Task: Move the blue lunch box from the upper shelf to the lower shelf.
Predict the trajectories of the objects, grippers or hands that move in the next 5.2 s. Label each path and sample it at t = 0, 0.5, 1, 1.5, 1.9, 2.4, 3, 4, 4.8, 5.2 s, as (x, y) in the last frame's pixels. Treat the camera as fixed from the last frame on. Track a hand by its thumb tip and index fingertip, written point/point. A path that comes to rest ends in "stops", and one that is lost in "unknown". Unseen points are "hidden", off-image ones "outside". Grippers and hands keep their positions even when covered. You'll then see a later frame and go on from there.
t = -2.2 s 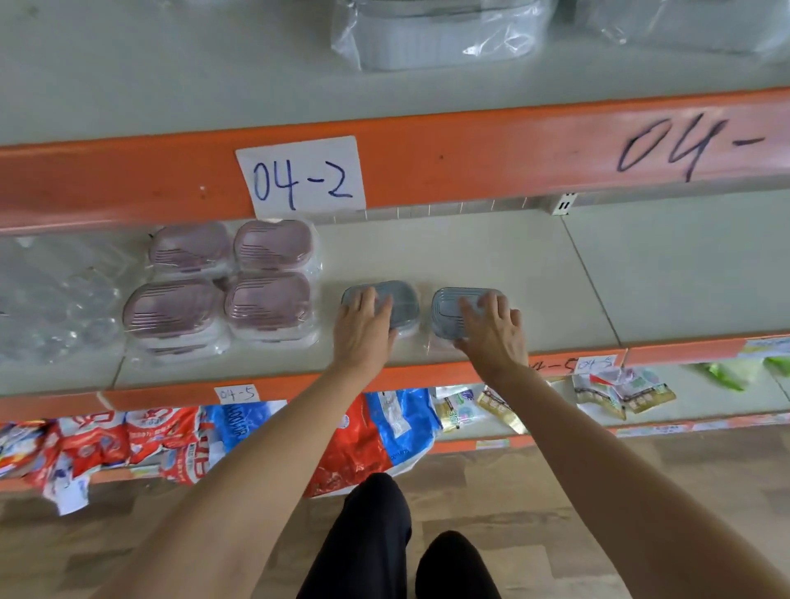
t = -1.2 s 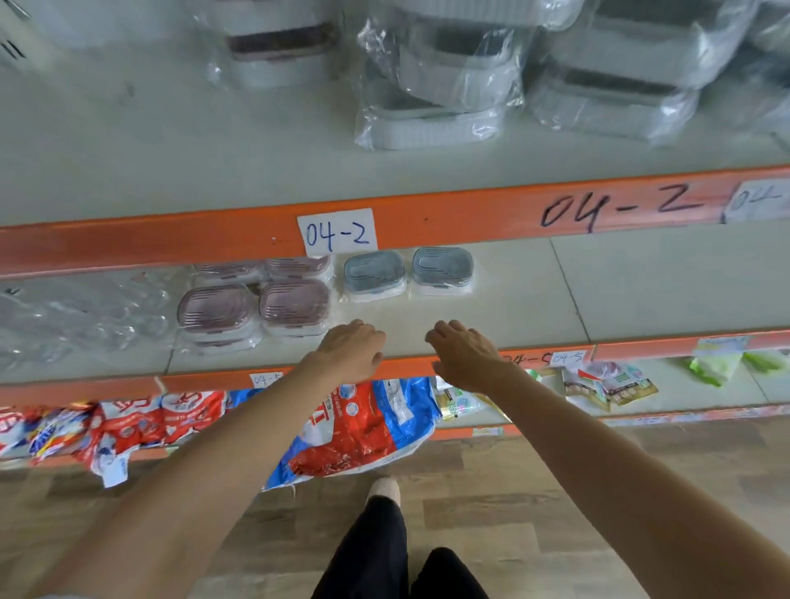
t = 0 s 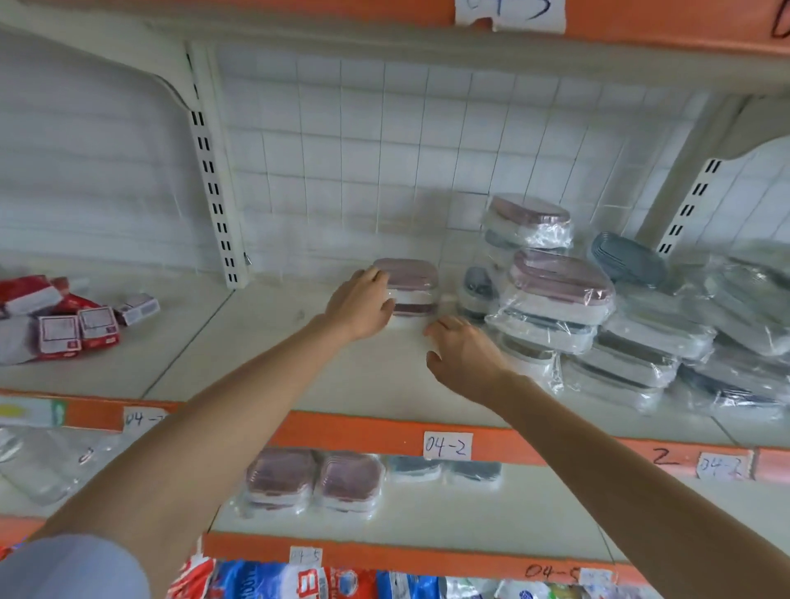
pink-lidded lunch box: (406, 280) (390, 284) (349, 292) (342, 320) (331, 348) (392, 463) outside (413, 503) stops
pink-lidded lunch box: (411, 309) (411, 309) (385, 317) (374, 348) (383, 370) (479, 477) outside (480, 506) stops
left hand: (392, 296)/(385, 276) (397, 301)/(386, 269) (338, 327)/(325, 264) (336, 356)/(324, 310) (335, 397)/(310, 318) (420, 538)/(379, 422) outside/(430, 556) (416, 521)/(418, 480) (461, 550)/(459, 552) (517, 386)/(504, 391)
right hand: (433, 347)/(429, 333) (415, 327)/(419, 301) (390, 324)/(393, 290) (370, 372)/(381, 328) (373, 405)/(392, 341) (497, 539)/(499, 447) outside/(592, 594) (481, 522)/(471, 491) (534, 585)/(516, 545) (579, 463)/(563, 432)

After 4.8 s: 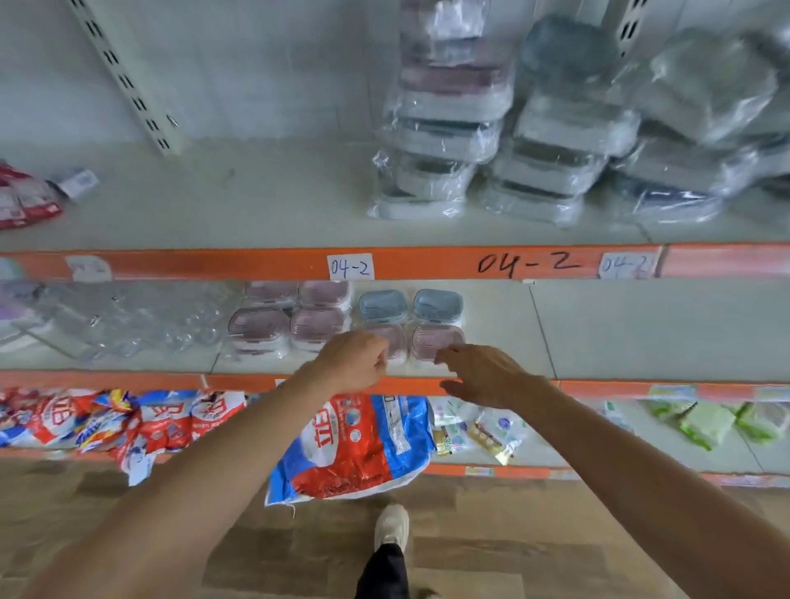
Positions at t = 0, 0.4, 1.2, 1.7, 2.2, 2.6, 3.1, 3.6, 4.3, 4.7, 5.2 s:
pink-lidded lunch box: (454, 89) (454, 89) (445, 85) (314, 60) (262, 104) (174, 193) (160, 235) (320, 369) (386, 337) stops
pink-lidded lunch box: (444, 17) (444, 17) (444, 17) (433, 11) outside (291, 201) (245, 206) (396, 370) (450, 345) (433, 334) (432, 335)
left hand: (379, 357)/(379, 360) (392, 194)/(384, 204) (456, 119)/(441, 51) (327, 87)/(316, 37) (283, 127)/(264, 81) (206, 214)/(176, 183) (213, 277)/(154, 218) (340, 402)/(319, 337) (386, 369)/(380, 327) (383, 354)/(380, 315) (377, 353)/(382, 317)
right hand: (438, 377)/(430, 353) (454, 263)/(449, 240) (510, 69)/(514, 51) outside (334, 2)/outside (290, 223)/(301, 187) (274, 246)/(266, 171) (415, 401)/(403, 333) (469, 369)/(467, 328) (455, 369)/(446, 326) (447, 365)/(446, 329)

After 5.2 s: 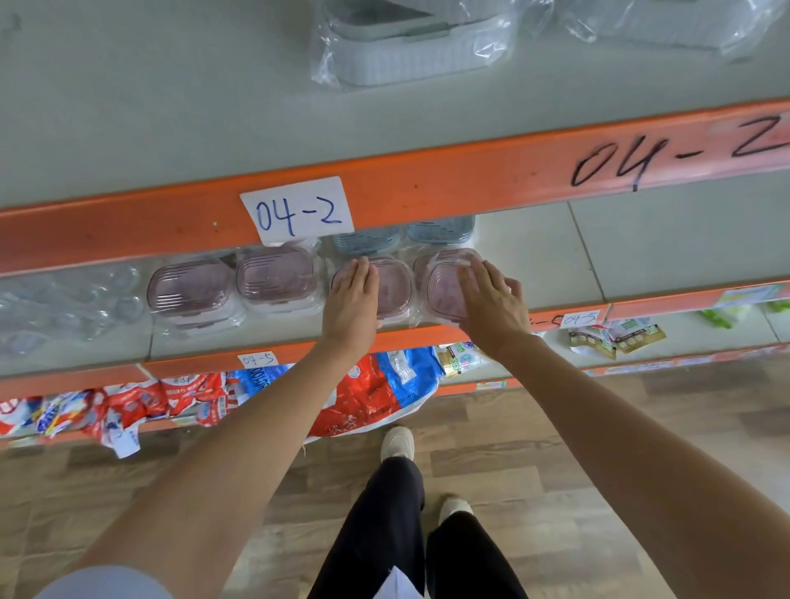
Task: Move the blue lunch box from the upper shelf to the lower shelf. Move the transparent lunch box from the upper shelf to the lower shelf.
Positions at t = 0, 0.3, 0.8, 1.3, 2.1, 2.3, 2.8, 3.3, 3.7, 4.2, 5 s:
pink-lidded lunch box: (375, 290) (379, 269) (369, 225) (361, 229) stops
pink-lidded lunch box: (452, 284) (452, 260) (438, 216) (448, 217) stops
blue-lidded lunch box: outside outside outside outside outside outside outside outside outside outside (411, 389)
blue-lidded lunch box: outside outside outside outside outside outside outside outside outside outside (549, 374)
left hand: (370, 307)/(368, 255) (381, 295)/(362, 246) (364, 235)/(359, 198) (375, 271)/(369, 238) (490, 302)/(472, 306) (489, 155)/(472, 177) outside outside outside outside (429, 452)/(388, 333)
right hand: (468, 311)/(463, 261) (465, 279)/(464, 233) (440, 218)/(432, 196) (440, 260)/(439, 231) (605, 284)/(596, 257) (702, 119)/(701, 103) outside outside outside unknown

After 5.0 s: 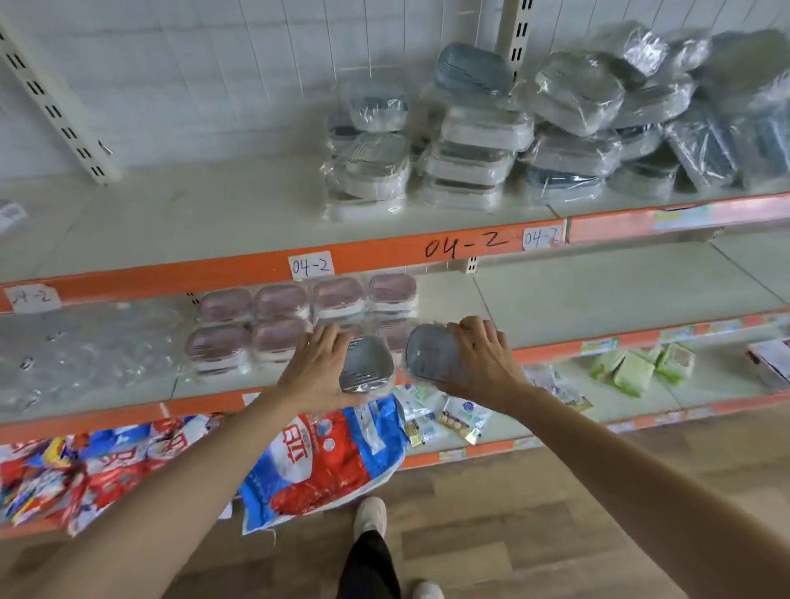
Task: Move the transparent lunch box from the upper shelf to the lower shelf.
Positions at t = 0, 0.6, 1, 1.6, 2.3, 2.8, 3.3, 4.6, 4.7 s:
blue-lidded lunch box: (363, 366) (342, 385) (350, 335) (341, 329) stops
blue-lidded lunch box: (434, 352) (411, 385) (401, 332) (397, 324) stops
transparent lunch box: (373, 166) (373, 166) (373, 166) (373, 166) (373, 166) (373, 166) (375, 157) (343, 168) (339, 163)
blue-lidded lunch box: (377, 106) (377, 106) (377, 106) (377, 106) (377, 106) (377, 106) (377, 106) (359, 80) (369, 91)
left hand: (372, 398)/(351, 337) (349, 404)/(330, 357) (356, 353)/(339, 313) (338, 358)/(339, 323) (349, 375)/(347, 372) (391, 290)/(383, 294) (406, 160)/(357, 128) (359, 176)/(317, 137) (358, 178)/(311, 132)
right hand: (432, 379)/(447, 323) (406, 399)/(423, 361) (396, 349)/(409, 319) (397, 346)/(395, 319) (404, 368)/(398, 358) (443, 286)/(432, 276) (425, 146)/(419, 138) (360, 124)/(355, 42) (371, 134)/(365, 51)

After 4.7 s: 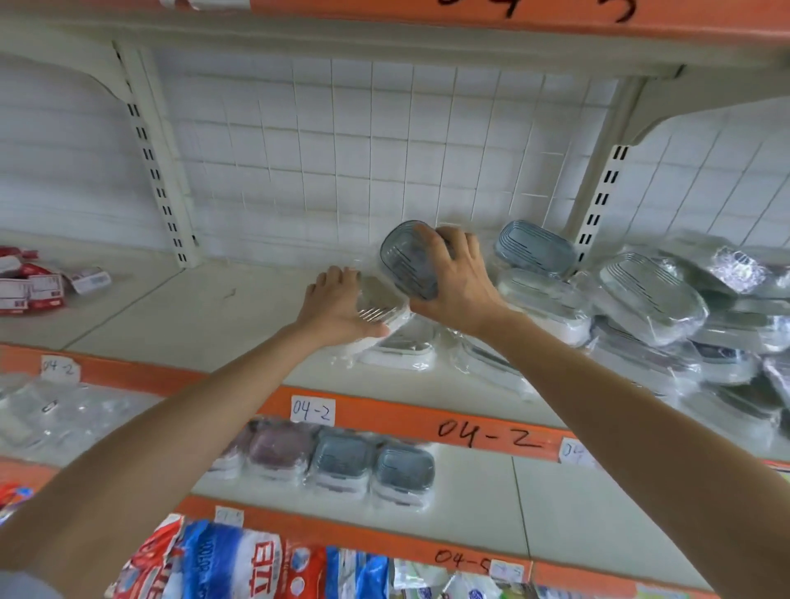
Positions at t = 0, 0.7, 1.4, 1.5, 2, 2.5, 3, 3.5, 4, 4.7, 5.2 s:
transparent lunch box: (374, 311) (391, 436) (381, 554) (371, 553) (333, 524) (337, 468) (346, 428) (357, 409) (347, 425) stops
blue-lidded lunch box: (416, 259) (484, 449) (491, 581) (482, 582) (417, 553) (393, 480) (403, 446) (406, 418) (409, 426) stops
left hand: (389, 329)/(358, 275) (422, 494)/(388, 418) outside/(370, 525) outside/(360, 520) (331, 559)/(328, 479) (335, 491)/(333, 437) (346, 447)/(341, 405) (353, 418)/(362, 393) (347, 475)/(351, 466) (379, 413)/(383, 403) (396, 349)/(385, 327)
right hand: (408, 297)/(420, 225) (479, 499)/(493, 392) outside/(488, 519) outside/(480, 522) (427, 591)/(429, 507) (409, 507)/(400, 451) (425, 461)/(414, 423) (421, 427)/(412, 401) (391, 483)/(392, 460) (418, 427)/(420, 400) (431, 286)/(429, 268)

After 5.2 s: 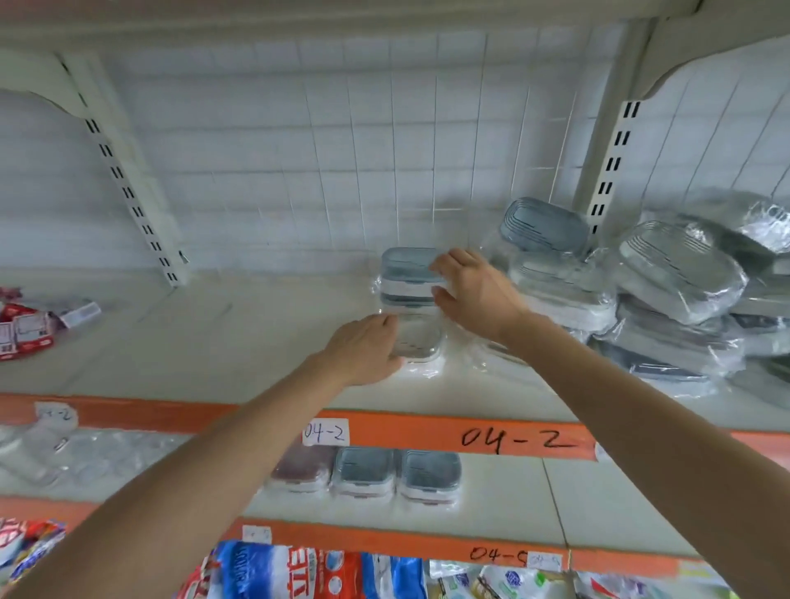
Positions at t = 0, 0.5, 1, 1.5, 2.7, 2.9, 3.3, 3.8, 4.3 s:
transparent lunch box: (411, 345) (367, 348) (359, 344) (334, 342) (328, 554) (357, 489) (366, 454) (360, 454) (346, 494)
blue-lidded lunch box: (413, 272) (412, 269) (405, 258) (403, 280) (437, 536) (436, 489) (428, 453) (427, 453) (419, 485)
left hand: (406, 354)/(392, 330) (374, 362)/(358, 315) (371, 363)/(343, 317) (352, 380)/(305, 318) (336, 592)/(315, 507) (359, 517)/(343, 454) (369, 470)/(366, 435) (359, 497)/(360, 440) (334, 546)/(331, 541)
right hand: (437, 284)/(432, 264) (412, 290)/(420, 244) (392, 289)/(424, 236) (385, 326)/(425, 259) (438, 575)/(445, 495) (438, 521)/(445, 456) (427, 474)/(432, 444) (431, 492)/(428, 448) (426, 548)/(417, 516)

